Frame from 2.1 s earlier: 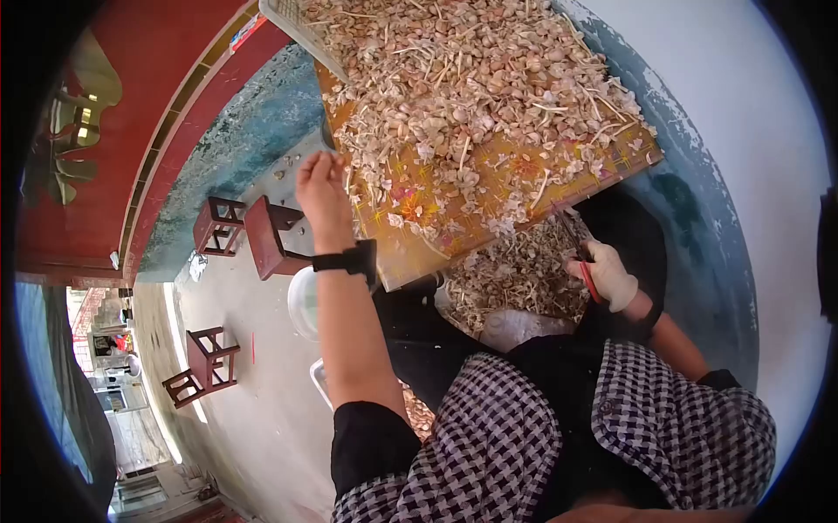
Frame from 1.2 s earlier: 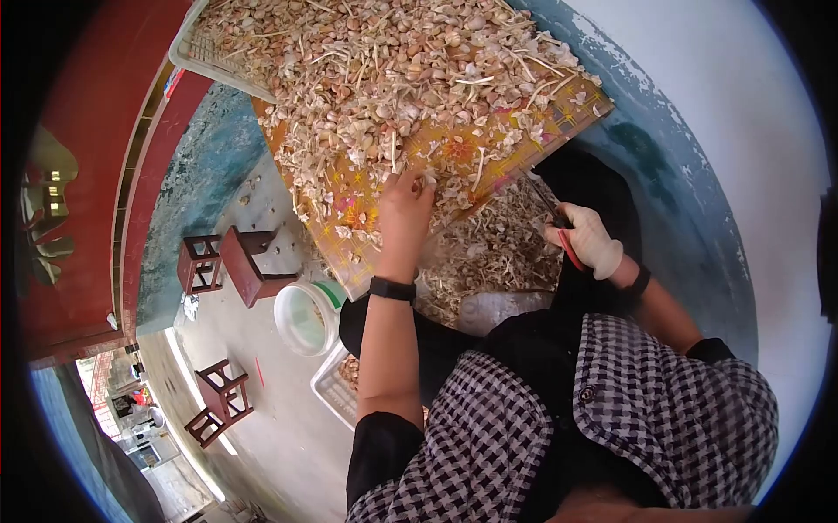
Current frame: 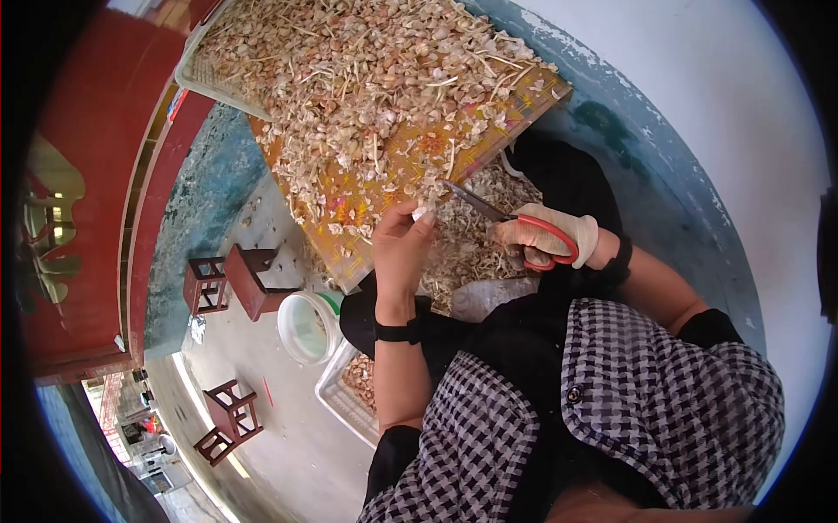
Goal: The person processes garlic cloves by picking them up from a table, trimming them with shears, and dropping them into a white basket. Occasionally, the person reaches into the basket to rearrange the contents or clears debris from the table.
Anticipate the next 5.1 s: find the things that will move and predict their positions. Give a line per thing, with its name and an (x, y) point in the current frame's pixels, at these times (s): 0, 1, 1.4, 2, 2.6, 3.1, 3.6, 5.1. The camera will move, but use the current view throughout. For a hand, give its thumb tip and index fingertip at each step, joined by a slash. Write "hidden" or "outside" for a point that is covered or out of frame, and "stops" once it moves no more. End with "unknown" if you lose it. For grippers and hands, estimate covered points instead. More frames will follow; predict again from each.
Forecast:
red-handled shears: (508, 222) (491, 211) (506, 221) (522, 246) (442, 222) (369, 155) (392, 113) (438, 191)
pale garlic clove: (422, 213) (424, 220) (435, 240) (442, 256) (429, 236) hidden hidden hidden
left hand: (429, 216)/(420, 205) (432, 219)/(433, 207) (447, 253)/(442, 230) (456, 268)/(454, 243) (427, 240)/(432, 224) (352, 200)/(367, 203) (355, 200)/(352, 201) (377, 207)/(366, 202)
right hand: (501, 236)/(516, 260) (472, 230)/(479, 234) (512, 239)/(516, 197) (519, 261)/(531, 241) (441, 237)/(437, 219) (371, 168)/(373, 156) (388, 127)/(399, 119) (445, 204)/(460, 189)

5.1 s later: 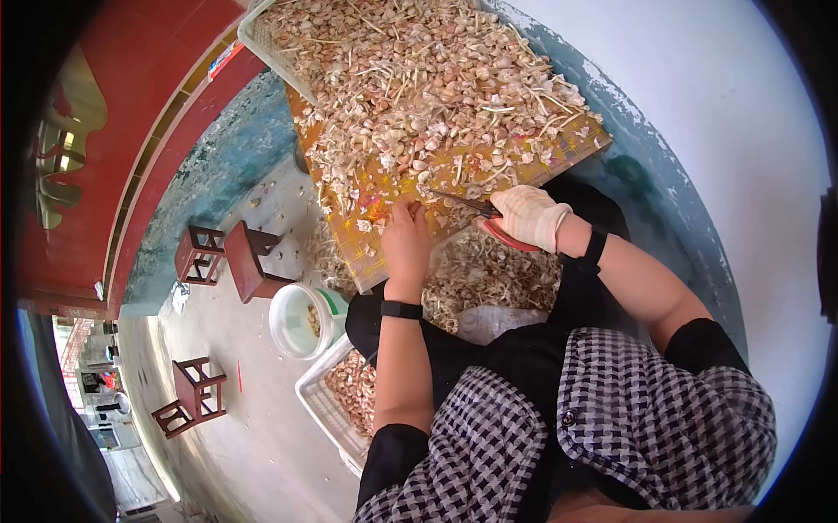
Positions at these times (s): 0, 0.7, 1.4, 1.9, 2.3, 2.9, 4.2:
red-handled shears: (484, 209) (475, 223) (481, 224) (484, 230) (486, 228) (492, 244) (435, 164)
small garlic clove: (414, 207) (412, 228) (424, 236) (428, 234) (428, 234) (440, 239) hidden
left hand: (421, 211)/(411, 205) (427, 227)/(417, 223) (435, 235)/(425, 233) (436, 237)/(431, 232) (438, 239)/(429, 233) (441, 238)/(434, 236) (397, 208)/(403, 205)
right hand: (490, 222)/(504, 211) (477, 239)/(497, 217) (475, 245)/(495, 228) (491, 244)/(504, 224) (491, 242)/(503, 217) (477, 259)/(497, 252) (427, 178)/(426, 185)

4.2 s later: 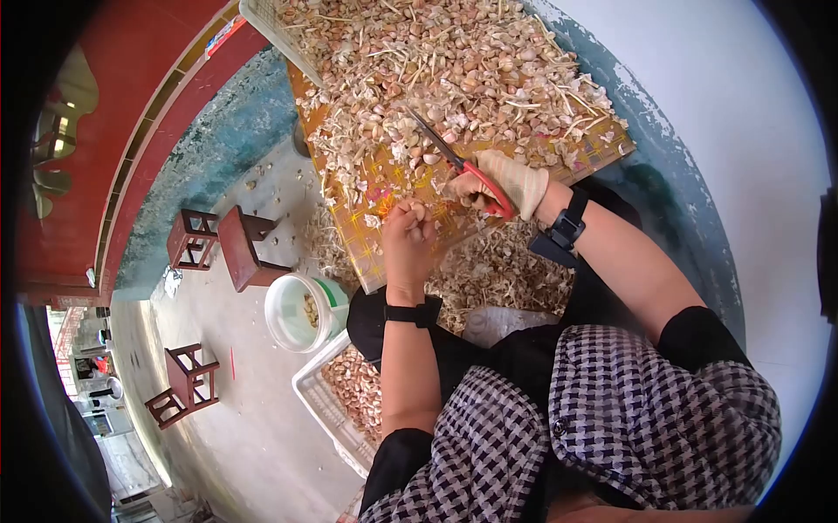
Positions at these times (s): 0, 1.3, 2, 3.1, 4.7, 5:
red-handled shears: (461, 163) (551, 260) (547, 284) (506, 221) hidden (443, 32)
small garlic clove: (416, 211) (466, 273) (470, 296) hidden hidden hidden
heap of unpeeled garlic: (443, 76) (443, 76) (443, 76) (443, 76) hidden (440, 98)
left hand: (415, 208)/(422, 205) (483, 277)/(482, 258) (485, 301)/(487, 280) (405, 241)/(381, 221) unknown
right hand: (453, 179)/(448, 185) (563, 274)/(573, 247) (561, 298)/(569, 268) (516, 238)/(513, 205) unknown

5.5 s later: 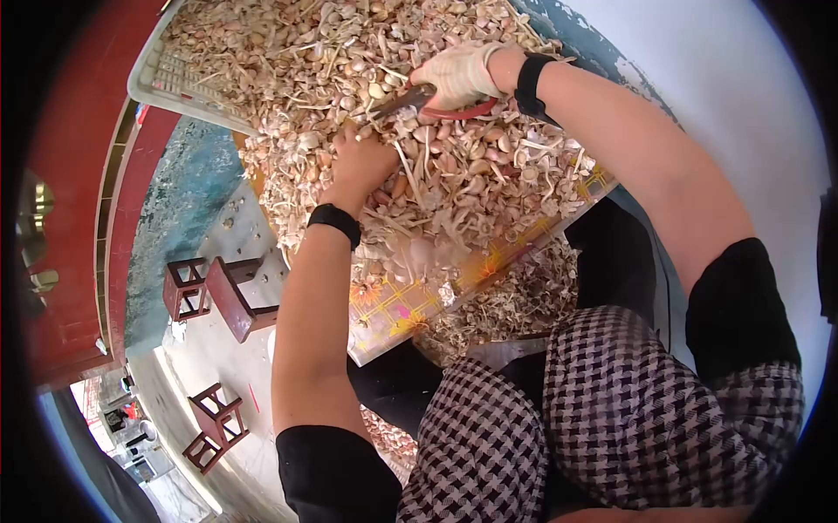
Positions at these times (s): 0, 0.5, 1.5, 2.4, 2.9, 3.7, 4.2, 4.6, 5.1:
red-handled shears: (419, 95) (427, 42) (425, 72) (446, 187) (471, 204) (513, 295) (531, 346) (540, 326) (539, 313)
heap of unpeeled garlic: (380, 131) (389, 116) (383, 124) (395, 123) stops
papery garlic bulb remnant: hidden hidden hidden hidden (448, 242) (524, 336) (529, 371) (541, 354) (537, 341)
cream garlic clove: hidden hidden hidden hidden hidden (503, 344) (510, 363) (516, 377) (506, 364)
left hand: (387, 162)/(378, 164) (415, 181)/(401, 141) (447, 244)/(433, 215) (378, 261)/(369, 245) (432, 266)/(428, 249) (483, 342)/(473, 320) (497, 371)/(503, 369) (461, 362)/(473, 360) (512, 359)/(509, 353)
right hand: (427, 118)/(420, 89) (441, 63)/(428, 34) (420, 98)/(430, 66) (448, 211)/(452, 193) (465, 231)/(460, 231) (512, 341)/(506, 334) (531, 375)/(534, 379) (540, 351)/(531, 358) (536, 346)/(527, 347)

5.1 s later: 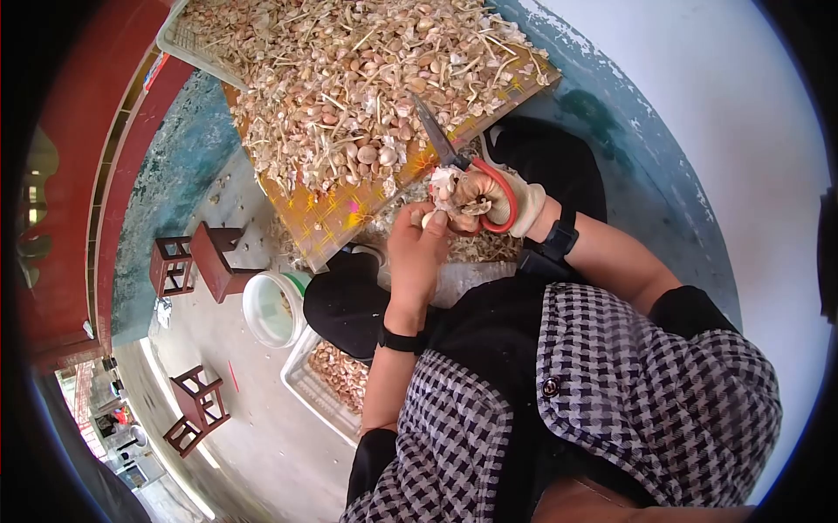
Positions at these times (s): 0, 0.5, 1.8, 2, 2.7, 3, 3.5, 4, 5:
red-handled shears: (454, 162) (445, 193) (423, 250) (423, 229) (455, 193) (451, 227) (475, 248) (482, 250) (482, 187)
papery garlic bulb remnant: (458, 194) (474, 227) hidden hidden hidden hidden hidden hidden hidden
cream garlic clove: (429, 220) (425, 227) (422, 239) (421, 240) (432, 221) (404, 239) (404, 271) hidden hidden
left hand: (433, 210)/(432, 209) (436, 222)/(434, 208) (378, 222)/(429, 223) (384, 217)/(428, 224) (437, 228)/(432, 201) (410, 243)/(404, 226) (410, 279)/(403, 259) (341, 373)/(345, 375) (388, 179)/(385, 166)
right hand: (457, 199)/(450, 202) (454, 225)/(463, 232) (434, 262)/(416, 239) (431, 246)/(427, 224) (439, 220)/(433, 217) (443, 256)/(443, 225) (477, 269)/(484, 239) (473, 268)/(484, 249) (467, 203)/(474, 191)

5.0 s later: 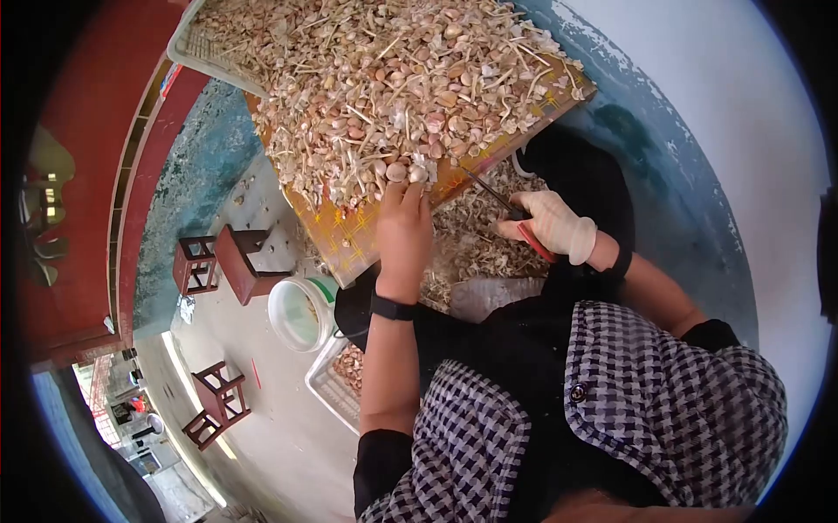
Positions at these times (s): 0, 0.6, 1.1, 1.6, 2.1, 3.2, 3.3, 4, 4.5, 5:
red-handled shears: (516, 212) (535, 200) (499, 218) (512, 242) (454, 234) (490, 270) (485, 247) (440, 253) (421, 261) (397, 223)
pinkish garlic clove: (416, 173) (398, 176) (420, 221) (435, 242) (436, 250) (425, 277) (420, 271) (426, 264) (423, 276) (387, 329)
left hand: (419, 203)/(416, 190) (398, 180)/(400, 172) (420, 227)/(424, 213) (438, 250)/(442, 235) (434, 252)/(439, 235) (422, 286)/(419, 270) (421, 284)/(423, 270) (418, 275)/(425, 264) (413, 276)/(412, 265) (370, 314)/(380, 312)
right hand: (501, 230)/(508, 215) (522, 220)/(534, 202) (500, 238)/(514, 202) (504, 262)/(524, 240) (440, 256)/(435, 234) (485, 282)/(496, 262) (463, 274)/(475, 268) (437, 283)/(428, 260) (430, 280)/(414, 246) (398, 244)/(395, 222)

